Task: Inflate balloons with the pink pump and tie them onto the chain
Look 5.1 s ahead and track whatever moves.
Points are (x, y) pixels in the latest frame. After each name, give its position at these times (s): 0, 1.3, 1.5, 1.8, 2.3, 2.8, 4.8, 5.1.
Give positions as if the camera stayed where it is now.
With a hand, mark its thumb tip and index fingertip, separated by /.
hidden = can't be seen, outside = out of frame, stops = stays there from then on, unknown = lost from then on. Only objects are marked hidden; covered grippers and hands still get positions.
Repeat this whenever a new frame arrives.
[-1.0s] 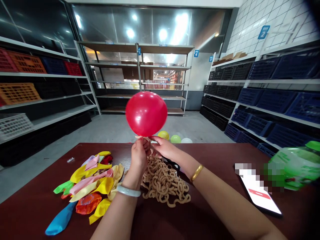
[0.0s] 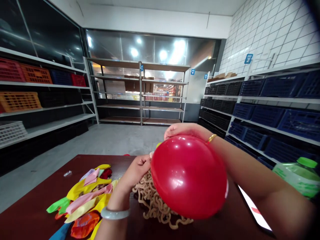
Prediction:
red inflated balloon: (189, 177) (149, 130) (157, 132) (160, 137) (170, 139) (155, 133) (189, 156) (192, 208)
beige rope chain: (158, 200) (163, 197) (164, 197) (164, 197) (164, 199) (164, 198) (167, 200) (147, 195)
left hand: (156, 160)/(152, 168) (156, 153)/(151, 161) (154, 152)/(150, 161) (158, 155)/(159, 163) (158, 156)/(158, 163) (163, 157)/(160, 164) (161, 157)/(162, 162) (166, 169)/(163, 172)

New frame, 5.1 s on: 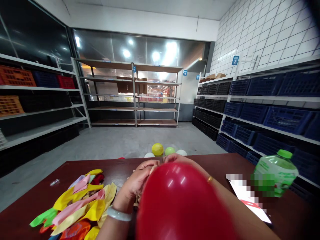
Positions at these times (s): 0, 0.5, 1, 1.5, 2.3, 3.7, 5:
red inflated balloon: (184, 207) (175, 190) (157, 168) (162, 163) (170, 173) (170, 167) (180, 140)
beige rope chain: (139, 197) (144, 205) (153, 206) (155, 203) (159, 204) (163, 201) (170, 192)
left hand: (159, 170)/(156, 174) (149, 155)/(146, 166) (134, 153)/(135, 152) unknown

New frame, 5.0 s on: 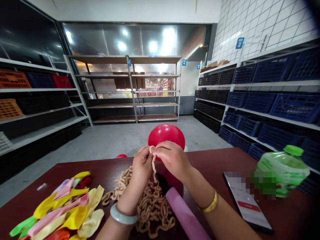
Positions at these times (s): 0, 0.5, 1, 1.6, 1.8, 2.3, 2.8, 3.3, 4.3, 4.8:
red inflated balloon: (166, 140) (166, 143) (165, 141) (162, 138) (161, 138) (161, 143) (164, 145) (157, 140) (162, 143) (165, 145)
right hand: (157, 151)/(152, 154) (155, 154)/(151, 151) (158, 149)/(157, 153) (159, 151)/(154, 149) (161, 150)/(157, 152) (161, 151)/(161, 155) (158, 151)/(157, 154) stops

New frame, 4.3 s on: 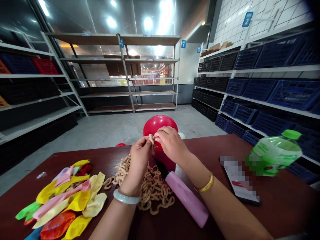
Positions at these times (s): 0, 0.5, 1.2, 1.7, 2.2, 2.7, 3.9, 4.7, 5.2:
red inflated balloon: (161, 131) (164, 132) (158, 124) (164, 134) (174, 138) (173, 137) (152, 126) hidden hidden
yellow balloon: (54, 189) (54, 189) (54, 189) (54, 189) (54, 189) (54, 189) (54, 189) (54, 189) (71, 172)
left hand: (154, 138)/(155, 139) (154, 139)/(156, 139) (150, 138)/(151, 136) (153, 138)/(154, 138) (156, 138)/(158, 142) (158, 139)/(159, 141) (145, 137)/(142, 131) (121, 136)/(126, 133) (106, 135)/(110, 132)
right hand: (157, 137)/(155, 139) (156, 137)/(157, 140) (152, 141)/(149, 142) (154, 138)/(154, 137) (161, 133)/(160, 135) (164, 131)/(163, 134) (155, 135)/(147, 127) (92, 176)/(93, 179) unknown

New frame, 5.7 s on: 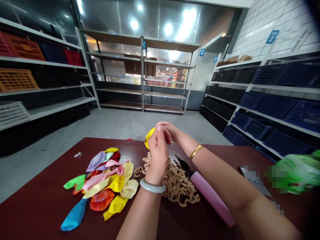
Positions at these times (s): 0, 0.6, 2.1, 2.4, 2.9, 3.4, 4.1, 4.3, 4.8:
yellow balloon: (150, 138) (174, 134) (152, 133) (156, 133) (163, 132) (167, 128) (166, 128) stops
pink hand pump: (206, 192) (206, 192) (185, 152) (186, 151) (185, 151) (190, 158) (193, 162) stops
left hand: (161, 126)/(170, 136) (177, 132)/(177, 134) (154, 131)/(157, 130) (161, 130)/(163, 131) (172, 130)/(170, 132) (172, 128)/(175, 129) stops

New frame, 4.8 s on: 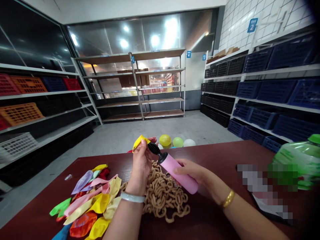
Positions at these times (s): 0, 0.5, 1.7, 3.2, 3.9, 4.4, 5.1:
yellow balloon: (140, 141) (145, 140) (127, 146) (101, 147) (96, 146) (115, 144) (119, 158)
pink hand pump: (176, 171) (178, 168) (162, 158) (168, 161) (177, 158) (172, 158) (164, 165)
left hand: (146, 139)/(150, 140) (153, 141)/(156, 141) (133, 139)/(136, 144) (126, 144)/(125, 148) (124, 141)/(124, 145) (139, 143)/(138, 146) (138, 150)/(139, 154)
right hand: (174, 173)/(169, 170) (174, 170)/(171, 166) (170, 170)/(167, 151) (177, 166)/(171, 154) (184, 165)/(178, 152) (178, 167)/(173, 151) (170, 172)/(167, 157)

